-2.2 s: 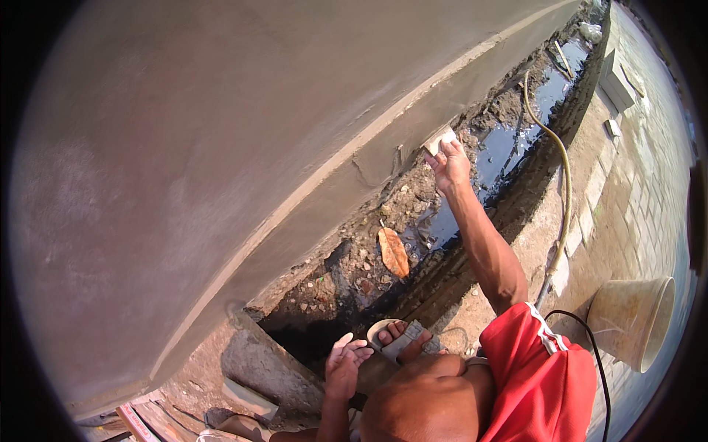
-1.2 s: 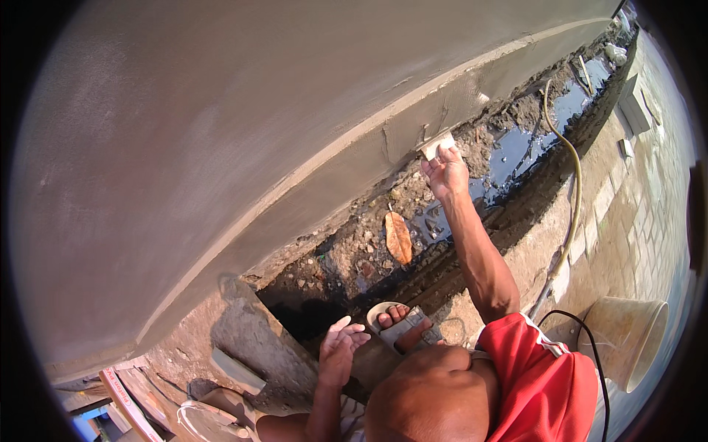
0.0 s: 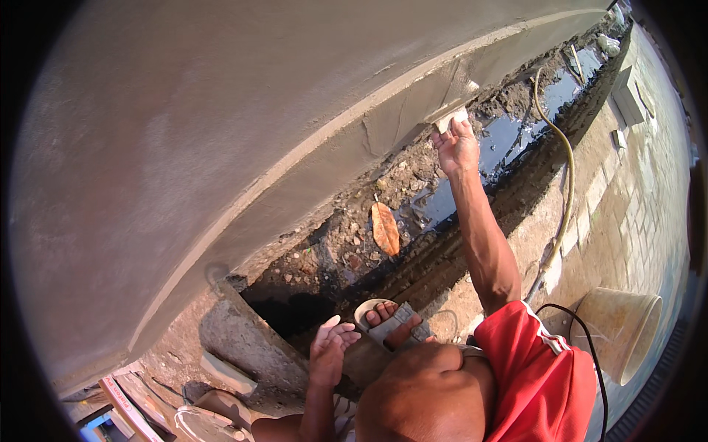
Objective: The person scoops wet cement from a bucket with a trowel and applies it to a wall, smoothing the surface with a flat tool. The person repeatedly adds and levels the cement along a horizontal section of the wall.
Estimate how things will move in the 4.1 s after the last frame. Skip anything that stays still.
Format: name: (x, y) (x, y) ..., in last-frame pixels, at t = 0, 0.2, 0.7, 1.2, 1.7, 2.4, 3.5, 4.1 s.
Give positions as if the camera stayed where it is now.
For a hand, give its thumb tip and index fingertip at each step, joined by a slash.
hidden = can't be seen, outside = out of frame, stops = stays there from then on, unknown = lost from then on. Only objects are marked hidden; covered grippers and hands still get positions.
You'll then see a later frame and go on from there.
small flat plastering float with white handle: (447, 112) (469, 80) (494, 108) (469, 100) (532, 34) (388, 157) (402, 143) (456, 114)
left hand: (338, 337)/(339, 317) (342, 336)/(343, 317) (340, 335)/(342, 316) (339, 332)/(340, 315) (342, 333)/(344, 314) (331, 350)/(332, 328) stops
right hand: (456, 117)/(455, 109) (480, 87)/(478, 78) (503, 115)/(496, 105) (479, 104)/(477, 96) (549, 54)/(539, 39) (397, 164)/(399, 155) (408, 150)/(409, 141) (469, 128)/(463, 112)

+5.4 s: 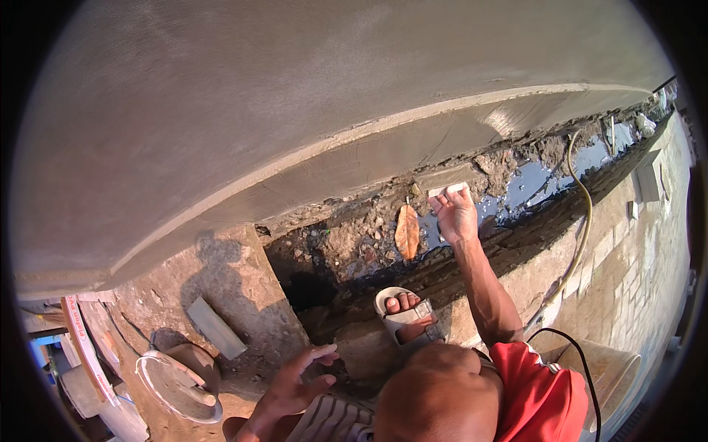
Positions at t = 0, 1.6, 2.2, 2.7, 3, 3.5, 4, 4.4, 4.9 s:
small flat plastering float with white handle: (445, 180) (444, 154) (441, 176) (427, 146) (478, 110) (391, 185) (392, 123) (439, 176) (434, 153)
left hand: (336, 382)/(335, 348) (341, 397)/(336, 367) (339, 397)/(336, 369) (341, 398)/(337, 370) (341, 400)/(335, 373) (338, 403)/(332, 376) (337, 405)/(332, 378) (334, 404)/(328, 376) (334, 401)/(329, 373)
right hand: (451, 189)/(456, 175) (451, 161)/(453, 153) (448, 184)/(450, 175) (433, 155)/(436, 144) (491, 130)/(497, 110) (396, 192)/(400, 182) (406, 135)/(409, 123) (448, 184)/(450, 173) (441, 162)/(441, 157)

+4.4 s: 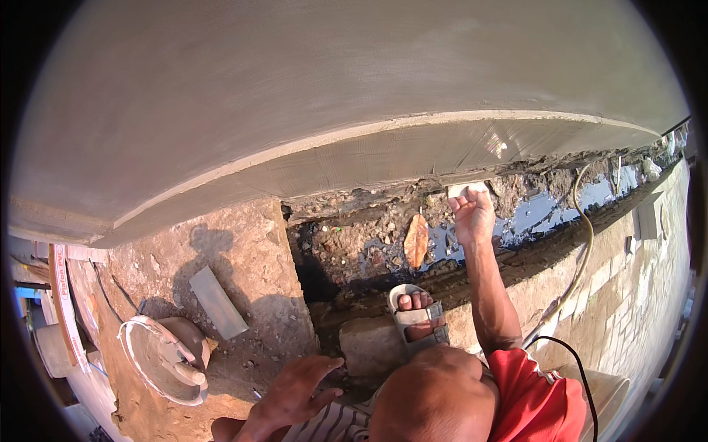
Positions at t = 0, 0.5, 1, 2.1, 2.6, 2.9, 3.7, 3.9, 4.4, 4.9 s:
small flat plastering float with white handle: (465, 183) (461, 163) (538, 150) (534, 171) (519, 156) (604, 134) (547, 152) (583, 123) (504, 181) (546, 165)
left hand: (340, 393)/(339, 362) (340, 390)/(340, 359) (339, 387)/(341, 357) (341, 378)/(345, 348) (345, 366)/(344, 338) (351, 360)/(352, 333) (354, 345)/(359, 318) (359, 343)/(361, 317) (350, 358)/(350, 327) (338, 355)/(343, 324)
right hand: (472, 191)/(474, 182) (466, 172)/(466, 168) (548, 163)/(546, 151) (538, 179)/(536, 173) (526, 161)/(522, 155) (607, 151)/(604, 133) (556, 158)/(551, 152) (593, 132)/(590, 129) (519, 194)/(503, 173) (550, 170)/(546, 163)

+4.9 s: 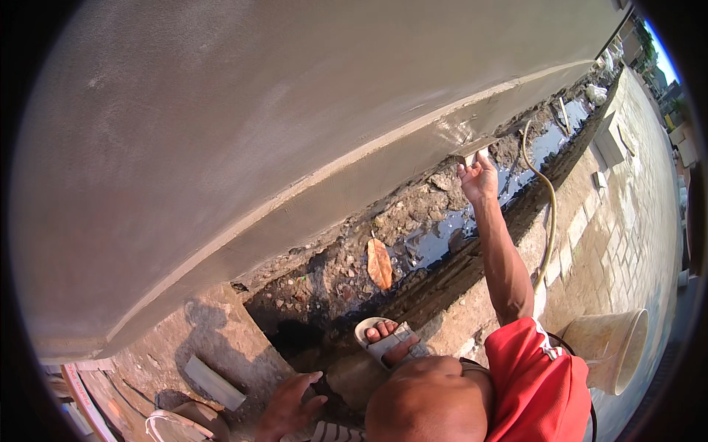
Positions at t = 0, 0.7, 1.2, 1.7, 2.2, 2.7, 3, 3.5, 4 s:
small flat plastering float with white handle: (475, 149) (476, 120) (482, 166) (459, 222) (448, 229) (464, 219) (452, 232) (431, 246) (423, 252)
left hand: (324, 401)/(318, 375) (332, 394)/(325, 369) (338, 383)/(335, 358) (394, 274)/(387, 255) (405, 235)/(398, 226) (397, 266)/(392, 253) (410, 244)/(406, 229) (408, 236)/(401, 236) (397, 242)/(394, 245)
right hand: (480, 152)/(474, 147) (485, 123)/(482, 118) (494, 176)/(478, 154) (468, 213)/(450, 212) (460, 225)/(436, 208) (473, 216)/(452, 205) (465, 228)/(438, 211) (448, 239)/(417, 219) (440, 245)/(408, 223)

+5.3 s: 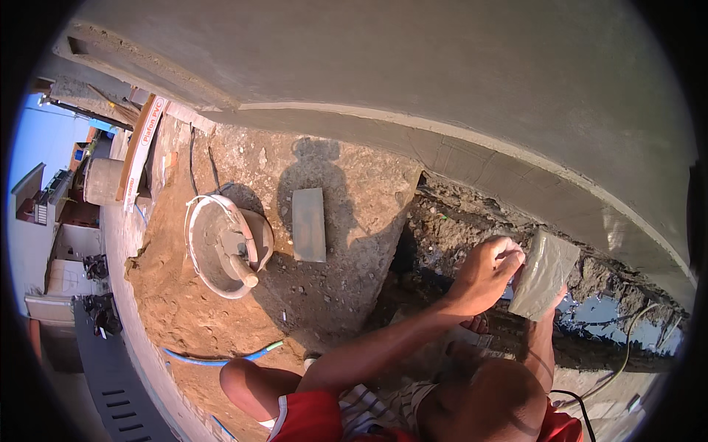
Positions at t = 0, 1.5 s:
left hand: (519, 257)/(517, 257) (405, 254)/(390, 229)
right hand: (560, 278)/(535, 253) (555, 262)/(533, 239)

